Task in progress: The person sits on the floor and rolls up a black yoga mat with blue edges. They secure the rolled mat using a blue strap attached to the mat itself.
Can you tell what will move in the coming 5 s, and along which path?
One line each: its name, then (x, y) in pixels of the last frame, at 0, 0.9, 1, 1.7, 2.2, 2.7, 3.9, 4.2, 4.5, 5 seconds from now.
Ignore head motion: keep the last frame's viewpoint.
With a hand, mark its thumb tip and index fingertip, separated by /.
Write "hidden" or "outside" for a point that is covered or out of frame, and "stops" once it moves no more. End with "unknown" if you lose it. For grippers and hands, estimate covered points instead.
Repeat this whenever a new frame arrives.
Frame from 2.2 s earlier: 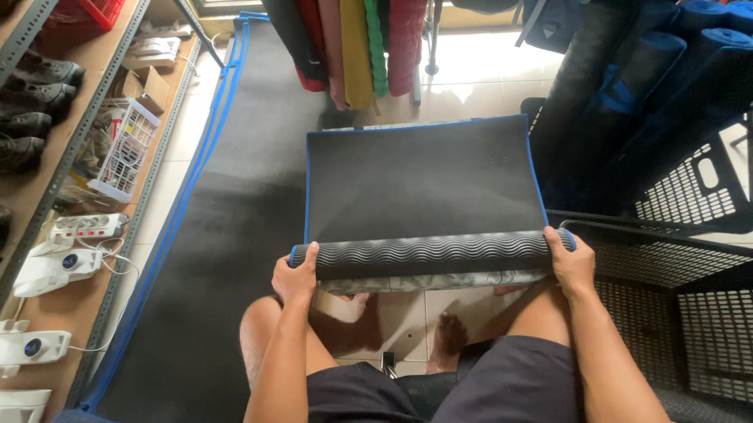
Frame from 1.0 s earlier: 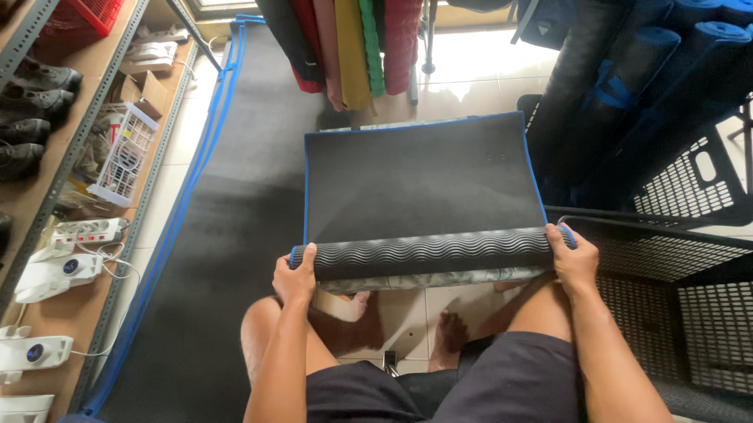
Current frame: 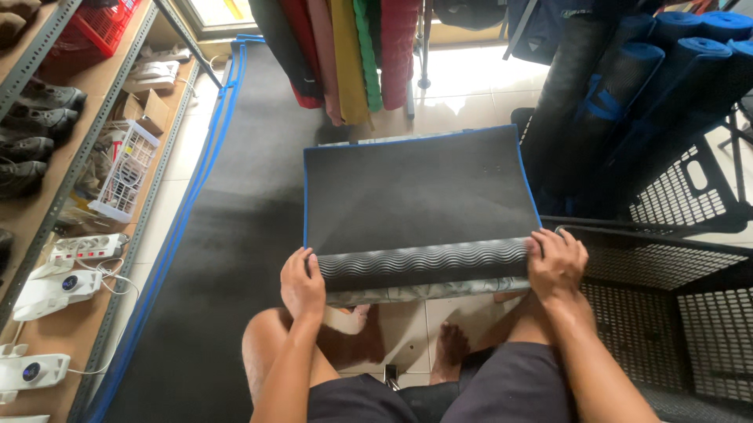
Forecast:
black yoga mat with blue edges and straps: (419, 216) (420, 215) (420, 214) (423, 222) (420, 225) stops
left hand: (312, 255)/(309, 250) (412, 282)/(385, 245) (415, 280)/(387, 245) (413, 291)/(381, 259) (410, 295)/(397, 254) (412, 292)/(394, 254) (378, 292)/(349, 263) (378, 292)/(349, 262) (380, 293)/(352, 261) (407, 294)/(391, 253)
right hand: (530, 240)/(534, 234) (441, 243)/(452, 235) (437, 250)/(451, 234) (449, 295)/(450, 249) (447, 293)/(446, 247) (482, 290)/(492, 240) (479, 280)/(495, 253) (474, 285)/(484, 246) (435, 296)/(444, 246) (435, 294)/(446, 247)

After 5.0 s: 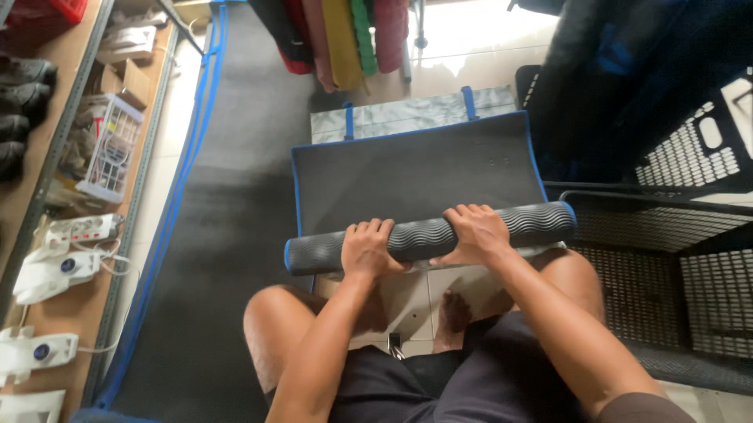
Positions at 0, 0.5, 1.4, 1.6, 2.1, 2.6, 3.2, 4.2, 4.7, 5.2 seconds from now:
black yoga mat with blue edges and straps: (422, 200) (418, 203) (420, 213) (419, 211) (423, 206) (424, 213) (425, 214) (427, 225) (431, 225) (433, 226)
left hand: (408, 267)/(391, 225) (414, 265)/(387, 233) (410, 270)/(386, 236) (395, 268)/(376, 232) (373, 274)/(349, 231) (370, 263)/(343, 232) (382, 263)/(355, 228) (418, 268)/(393, 233) (421, 266)/(396, 232) (378, 273)/(348, 228)
right hand: (437, 266)/(448, 217) (432, 265)/(442, 225) (491, 261)/(501, 212) (488, 260)/(500, 213) (485, 254)/(503, 209) (486, 240)/(500, 216) (432, 267)/(443, 218) (431, 259)/(446, 224) (490, 264)/(500, 212) (489, 263)/(501, 215)

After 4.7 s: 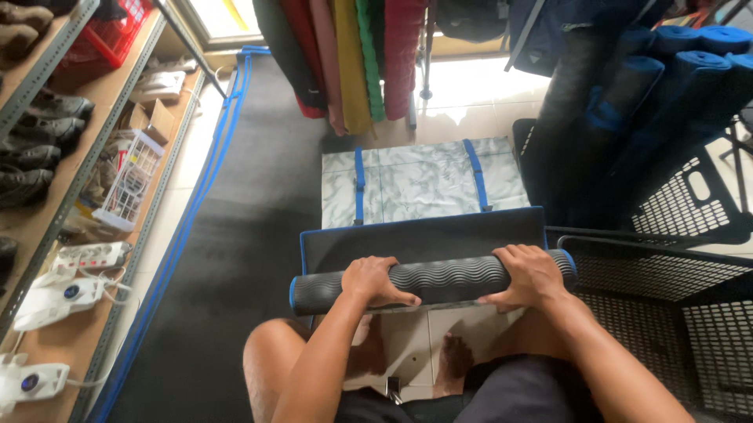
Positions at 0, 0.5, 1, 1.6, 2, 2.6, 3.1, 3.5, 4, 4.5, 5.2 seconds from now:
black yoga mat with blue edges and straps: (429, 263) (431, 265) (428, 265) (426, 268) (428, 268) (429, 270) (427, 276) stops
left hand: (419, 302)/(395, 269) (377, 308)/(350, 263) (377, 307)/(344, 268) (375, 298)/(344, 272) (378, 296)/(349, 271) (421, 297)/(417, 257) (428, 309)/(412, 269) (432, 310)/(414, 269) (371, 308)/(342, 269) (376, 305)/(342, 276) (377, 286)/(345, 270)
right hand: (485, 304)/(494, 254) (484, 302)/(496, 256) (478, 298)/(498, 253) (470, 283)/(484, 256) (430, 304)/(440, 257) (431, 303)/(440, 258) (429, 301)/(435, 265) (472, 305)/(480, 257) (469, 306)/(485, 256) (464, 295)/(484, 261) (461, 276)/(484, 261)

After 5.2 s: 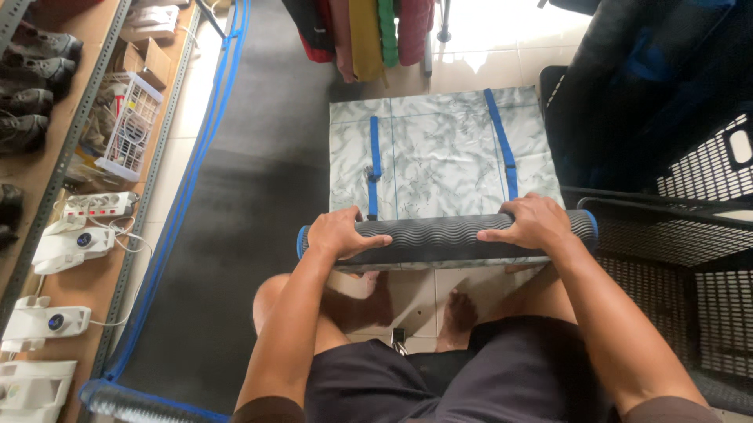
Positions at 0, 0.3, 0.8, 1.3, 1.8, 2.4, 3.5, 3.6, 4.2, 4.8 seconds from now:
black yoga mat with blue edges and straps: (446, 237) (446, 242) (441, 239) (429, 218) (433, 228) (438, 237) (437, 244) (437, 244) (436, 239) (445, 243)
left hand: (390, 245)/(357, 227) (391, 262)/(358, 233) (376, 269)/(353, 227) (344, 250)/(341, 207) (367, 269)/(347, 227) (451, 269)/(438, 215) (488, 260)/(512, 215) (490, 261)/(512, 215) (484, 255)/(519, 209) (473, 273)/(517, 222)
right hand: (479, 236)/(503, 221) (483, 245)/(505, 225) (481, 255)/(513, 217) (468, 241)/(498, 195) (490, 248)/(504, 212) (499, 262)/(510, 234) (520, 250)/(534, 246) (519, 252)/(532, 251) (546, 252)/(543, 244) (613, 237)/(602, 216)

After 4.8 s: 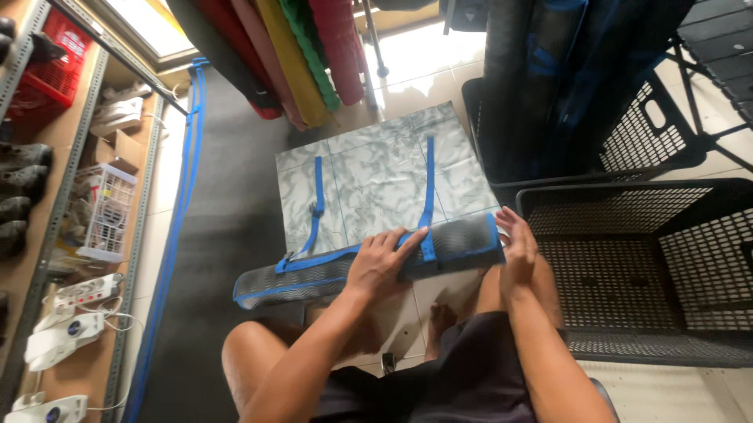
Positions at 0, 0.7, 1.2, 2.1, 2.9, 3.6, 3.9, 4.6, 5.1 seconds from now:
black yoga mat with blue edges and straps: (368, 262) (383, 268) (366, 237) (360, 246) stops
left hand: (404, 284)/(423, 230) (404, 293)/(420, 237) (407, 246)/(413, 191) (415, 257)/(433, 213) (415, 255)/(434, 216) (415, 254)/(434, 217) (414, 255)/(437, 221) stops
right hand: (517, 225)/(506, 208) (428, 262)/(424, 268) (435, 250)/(433, 249) (439, 252)/(432, 244) (442, 252)/(443, 245) (444, 253)/(443, 244) (443, 253)/(442, 244) (437, 257)/(450, 246) (434, 254)/(444, 247)

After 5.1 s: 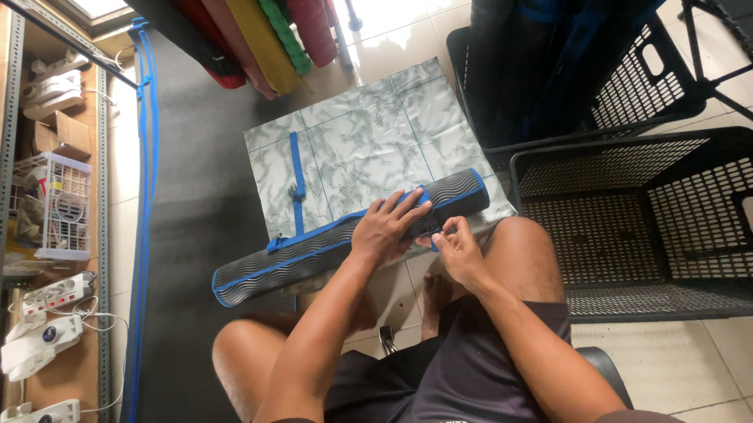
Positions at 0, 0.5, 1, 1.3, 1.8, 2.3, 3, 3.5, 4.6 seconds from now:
black yoga mat with blue edges and straps: (352, 237) (353, 236) (353, 234) (352, 236) (347, 245) (339, 254) (361, 246) (380, 234) (373, 246)
left hand: (410, 239)/(430, 204) (408, 238)/(431, 201) (407, 241)/(426, 200) (410, 240)/(425, 198) (407, 247)/(415, 199) (382, 264)/(381, 218) (292, 302)/(271, 254) (325, 279)/(308, 252) (318, 279)/(293, 266)
right hand: (431, 235)/(442, 227) (431, 229)/(441, 227) (429, 227)/(438, 224) (430, 230)/(437, 228) (438, 238)/(449, 233) (399, 272)/(381, 213) (410, 252)/(393, 207) (358, 283)/(333, 231) (339, 278)/(294, 257)

